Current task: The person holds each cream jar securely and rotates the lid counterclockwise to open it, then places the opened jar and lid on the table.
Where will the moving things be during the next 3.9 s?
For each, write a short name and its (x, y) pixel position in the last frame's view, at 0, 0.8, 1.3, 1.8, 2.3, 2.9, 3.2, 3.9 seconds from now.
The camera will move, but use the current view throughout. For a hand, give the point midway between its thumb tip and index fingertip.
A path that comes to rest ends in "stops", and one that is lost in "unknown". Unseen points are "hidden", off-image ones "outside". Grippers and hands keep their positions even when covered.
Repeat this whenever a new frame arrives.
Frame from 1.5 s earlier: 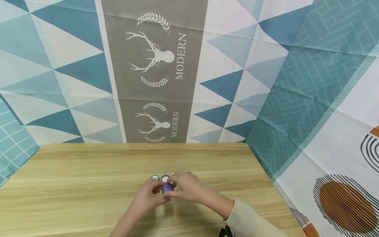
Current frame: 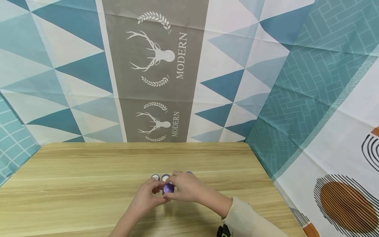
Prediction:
purple cream jar: (168, 191) (160, 191) (155, 193) (153, 194) (153, 195) stops
purple jar lid: (169, 188) (172, 187) (170, 191) (167, 193) (165, 195) (165, 197) stops
left hand: (165, 196) (158, 196) (152, 199) (149, 200) (149, 202) stops
right hand: (161, 194) (166, 189) (165, 193) (161, 197) (160, 199) (161, 201) (163, 202) (162, 199)

